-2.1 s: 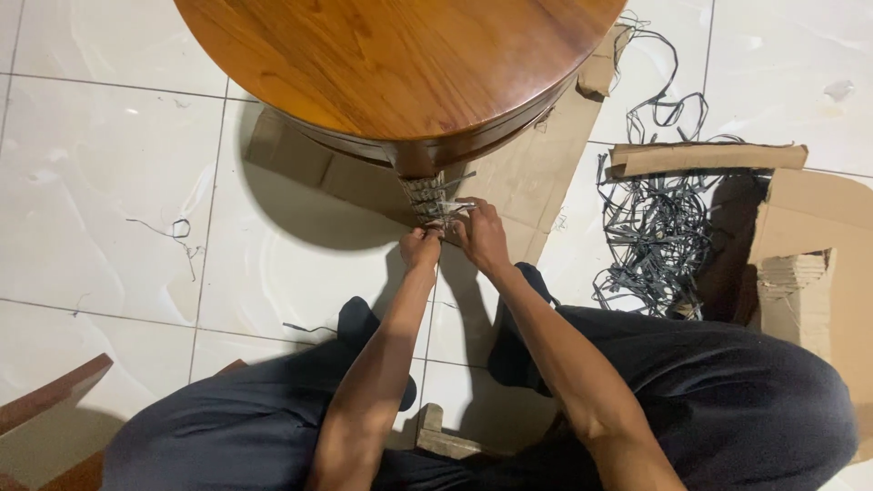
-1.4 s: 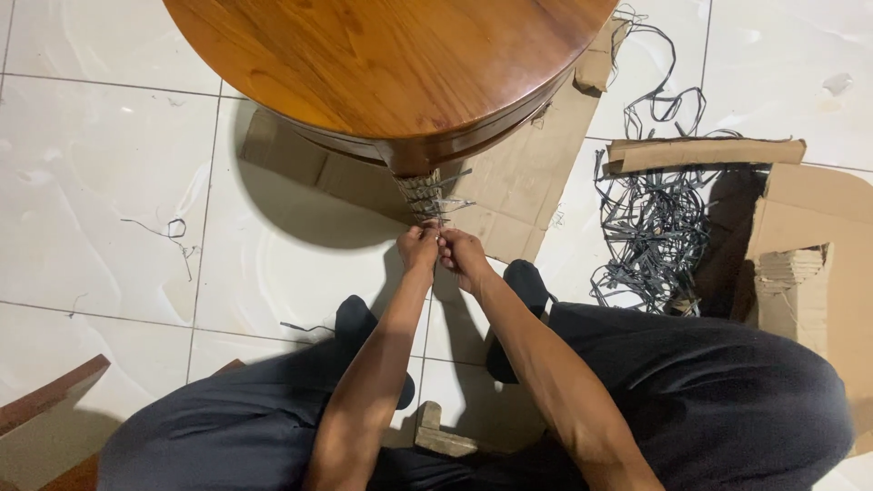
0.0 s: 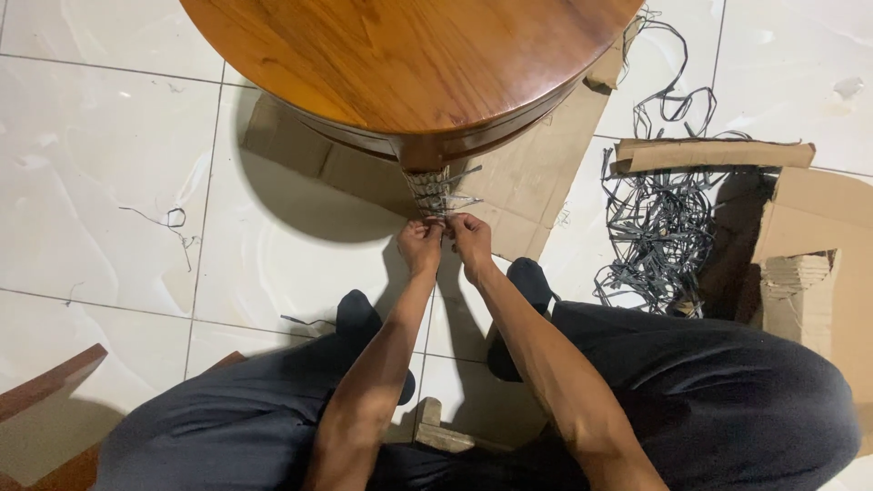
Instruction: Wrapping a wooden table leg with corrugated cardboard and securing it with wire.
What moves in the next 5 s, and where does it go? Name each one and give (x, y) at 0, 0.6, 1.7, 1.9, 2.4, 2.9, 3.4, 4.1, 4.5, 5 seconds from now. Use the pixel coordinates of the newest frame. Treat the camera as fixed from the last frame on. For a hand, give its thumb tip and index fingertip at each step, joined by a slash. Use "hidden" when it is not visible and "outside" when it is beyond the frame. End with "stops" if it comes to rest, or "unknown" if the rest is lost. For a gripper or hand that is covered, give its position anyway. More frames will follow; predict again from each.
black wire tie strip: hidden hidden hidden hidden hidden hidden (636, 247) (668, 364) (516, 368) (519, 331)
left hand: (439, 222)/(434, 226) (437, 224)/(431, 230) (263, 186)/(249, 167) (217, 173)/(205, 153) (300, 286)/(316, 255) (281, 305)/(277, 277) (352, 298)/(346, 271) (663, 413)/(656, 247) (511, 324)/(507, 297) (492, 313)/(484, 288)
right hand: (450, 218)/(446, 224) (454, 213)/(446, 215) (637, 114)/(625, 105) (667, 111)/(657, 101) (711, 149)/(700, 138) (622, 281)/(618, 270) (626, 242)/(628, 236) (721, 358)/(668, 333) (543, 372)/(521, 326) (532, 373)/(517, 383)

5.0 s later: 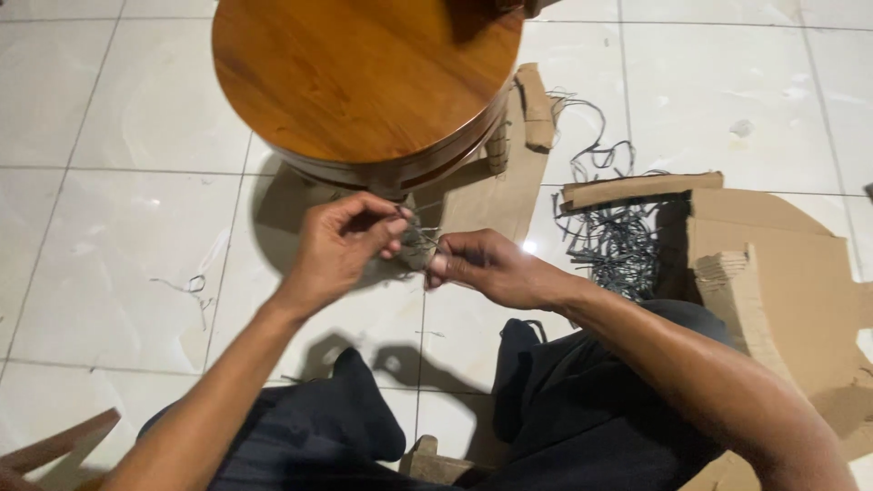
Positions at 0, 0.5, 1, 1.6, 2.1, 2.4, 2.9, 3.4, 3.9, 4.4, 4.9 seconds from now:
black wire tie strip: (423, 237) (457, 251) (450, 218) (431, 201) (442, 216) (414, 259) (415, 273) (412, 280) stops
left hand: (401, 222)/(399, 213) (469, 286)/(473, 222) (438, 264)/(434, 264) (361, 225)/(349, 229) (363, 252)/(356, 255) (391, 244)/(389, 250) (396, 266)/(391, 271) (405, 277)/(405, 280) (413, 277)/(409, 279) (413, 273)/(409, 278) (413, 268)/(409, 272)
right hand: (432, 262)/(430, 281) (469, 272)/(466, 271) (487, 253)/(487, 254) (470, 196)/(474, 201) (474, 228)/(474, 230) (434, 248)/(428, 246) (437, 261)/(433, 265) (419, 286)/(413, 285) (408, 290)/(406, 292) (415, 284)/(414, 287) (423, 288)/(418, 292)

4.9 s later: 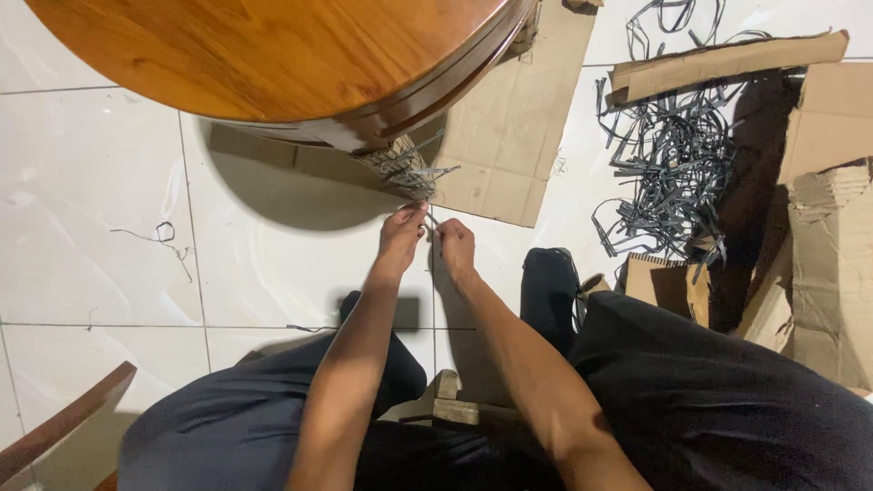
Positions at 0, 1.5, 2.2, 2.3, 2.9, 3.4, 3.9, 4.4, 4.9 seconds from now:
left hand: (426, 206)/(422, 210) (435, 212)/(431, 216) (438, 216)/(439, 221) (438, 218)/(439, 223) (435, 225)/(431, 223) (430, 242)/(430, 240) (425, 220)/(426, 228) (426, 216)/(425, 224) (426, 214)/(429, 220)
right hand: (440, 225)/(436, 231) (441, 209)/(439, 216) (448, 215)/(444, 219) (448, 216)/(447, 218) (452, 196)/(449, 205) (455, 190)/(456, 202) (448, 184)/(449, 192) (443, 206)/(442, 194) (447, 215)/(446, 223)

